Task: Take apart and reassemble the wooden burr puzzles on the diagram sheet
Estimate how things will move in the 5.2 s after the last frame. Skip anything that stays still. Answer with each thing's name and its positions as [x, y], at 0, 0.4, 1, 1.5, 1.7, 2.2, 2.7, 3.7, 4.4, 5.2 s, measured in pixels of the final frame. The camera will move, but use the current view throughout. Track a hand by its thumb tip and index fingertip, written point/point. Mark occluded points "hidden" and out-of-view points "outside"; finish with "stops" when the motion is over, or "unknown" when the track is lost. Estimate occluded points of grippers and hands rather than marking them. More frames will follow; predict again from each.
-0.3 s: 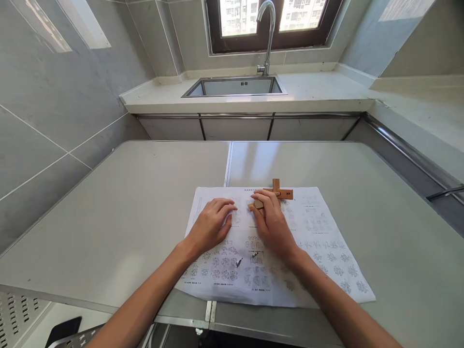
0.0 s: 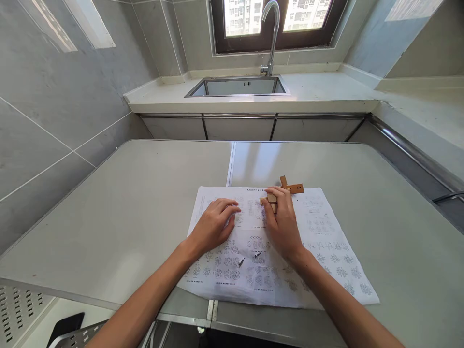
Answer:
light wooden burr puzzle: [270, 201] [254, 210] [245, 210] [241, 212] [241, 214] [240, 223] [239, 224] [240, 215] [247, 208] [250, 206]
left hand: [233, 216]/[242, 214] [246, 224]/[248, 216] [238, 214]/[236, 226] [244, 220]/[236, 203] [251, 232]/[243, 205] [242, 243]/[251, 218] [245, 248]/[249, 217] [248, 233]/[243, 209] [222, 204]/[212, 194] [212, 204]/[215, 194]
right hand: [266, 200]/[265, 192] [254, 213]/[250, 201] [259, 210]/[248, 201] [252, 210]/[249, 212] [252, 212]/[249, 215] [243, 235]/[248, 246] [242, 235]/[244, 239] [245, 225]/[241, 212] [248, 215]/[246, 211] [249, 211]/[249, 211]

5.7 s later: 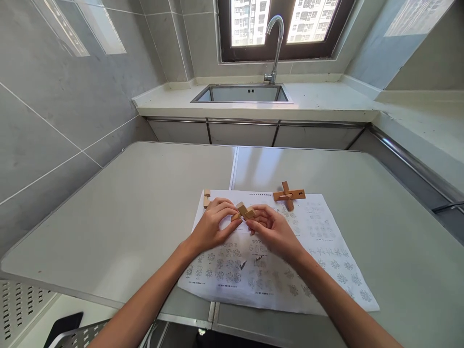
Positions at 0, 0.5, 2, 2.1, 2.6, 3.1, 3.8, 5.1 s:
brown wooden cross puzzle: [289, 195] [289, 195] [289, 195] [289, 195] [289, 195] [288, 190] [255, 269] [262, 232]
light notched wooden block: hidden [241, 208] [222, 202] [221, 201] [216, 197] [211, 194] stops
light notched wooden block: hidden [236, 226] [227, 204] [226, 203] [222, 197] [217, 191] stops
left hand: [241, 221]/[242, 220] [235, 217]/[235, 216] [230, 210]/[233, 199] [225, 205]/[229, 197] [228, 215]/[235, 207] [229, 262]/[239, 258] [253, 313]/[258, 242] [267, 260]/[267, 213]
right hand: [247, 221]/[248, 213] [240, 234]/[246, 203] [249, 226]/[247, 225] [253, 232]/[249, 230] [288, 251]/[281, 251] [284, 197]/[281, 193] [288, 304]/[274, 281] [286, 239]/[281, 239]

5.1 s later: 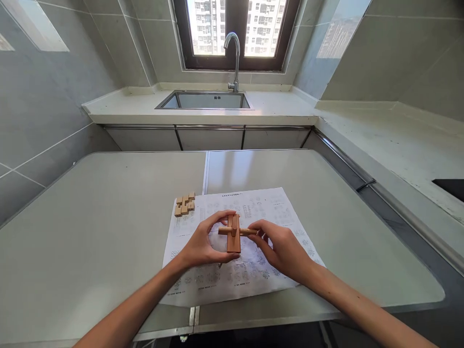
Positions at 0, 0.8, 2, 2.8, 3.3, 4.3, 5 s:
brown wooden cross puzzle: [234, 233] [231, 233] [248, 228] hidden hidden hidden hidden
brown slat with C-shaped slot: hidden hidden [215, 220] [222, 217] [222, 217] [222, 217] [211, 234]
brown slat with oval slot: hidden hidden hidden [229, 260] [196, 227] [205, 223] [197, 239]
brown slat with side notch: hidden hidden hidden [251, 263] [267, 232] [225, 218] [216, 233]
left hand: [239, 258]/[236, 215] [236, 260]/[234, 215] [218, 235]/[220, 204] [236, 285]/[247, 236] [207, 249]/[203, 209] [219, 238]/[214, 207] [218, 246]/[225, 225]
right hand: [252, 236]/[249, 236] [250, 235]/[246, 238] [260, 234]/[259, 239] [269, 262]/[268, 273] [280, 235]/[280, 245] [232, 230]/[230, 221] [275, 253]/[269, 256]

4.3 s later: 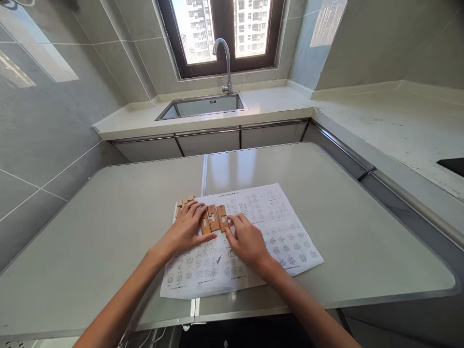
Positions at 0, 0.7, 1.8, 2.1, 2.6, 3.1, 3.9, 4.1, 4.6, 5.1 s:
brown slat with C-shaped slot: [213, 217] [206, 233] [187, 239] stops
brown slat with oval slot: [205, 223] [197, 238] [177, 242] stops
brown slat with side notch: [223, 217] [215, 231] [197, 234] stops
left hand: [216, 237]/[211, 208] [215, 244]/[221, 224] [177, 197]/[177, 197] [179, 199]/[179, 197] stops
right hand: [228, 228]/[226, 220] [267, 248]/[263, 251] stops

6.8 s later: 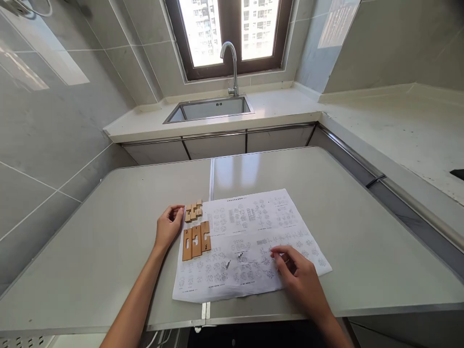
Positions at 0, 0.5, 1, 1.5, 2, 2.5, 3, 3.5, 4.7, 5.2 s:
bunch of light wooden blocks: hidden hidden hidden hidden hidden [194, 208] [231, 220] [266, 255] hidden hidden
light notched wooden block: hidden hidden hidden hidden hidden hidden hidden hidden [248, 238] [250, 200]
light notched wooden block: hidden hidden hidden hidden hidden hidden hidden hidden [275, 227] [268, 199]
light notched wooden block: hidden hidden hidden hidden hidden hidden hidden hidden [286, 236] [279, 212]
left hand: [185, 209]/[185, 209] [184, 216]/[185, 216] [184, 217]/[186, 218] [183, 217]/[185, 218] [197, 214]/[191, 204] [204, 211]/[199, 202] [241, 232]/[238, 215] [277, 283]/[280, 243] [248, 241]/[245, 239] [248, 200]/[257, 203]
right hand: [275, 253]/[270, 255] [274, 255]/[269, 255] [271, 260]/[269, 260] [270, 263]/[269, 264] [272, 259]/[270, 261] [271, 259]/[268, 262] [272, 239]/[263, 237] [271, 231]/[259, 236] [281, 220]/[276, 219] [268, 191]/[262, 199]

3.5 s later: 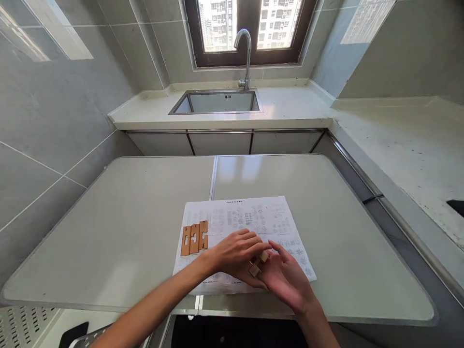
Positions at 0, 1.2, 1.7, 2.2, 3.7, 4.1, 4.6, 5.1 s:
light notched wooden block: hidden [244, 242] [250, 208] [247, 206] [247, 211] [248, 215] [250, 219] hidden
light notched wooden block: hidden [270, 239] [267, 211] [264, 218] [262, 227] stops
light notched wooden block: hidden [279, 245] [276, 222] hidden [271, 212] [271, 218] [271, 216] [271, 214]
left hand: [266, 287]/[273, 252] [243, 245]/[241, 243] [248, 208]/[256, 210] [245, 212]/[250, 206] [249, 220]/[248, 201] [251, 218]/[251, 211] [247, 219]/[251, 216] [264, 239]/[265, 214]
right hand: [266, 240]/[255, 244] [276, 231]/[272, 228] [268, 201]/[261, 206] [259, 221]/[260, 221] [267, 207]/[265, 206] [270, 207]/[272, 215] [270, 205]/[271, 212] [274, 202]/[269, 208]

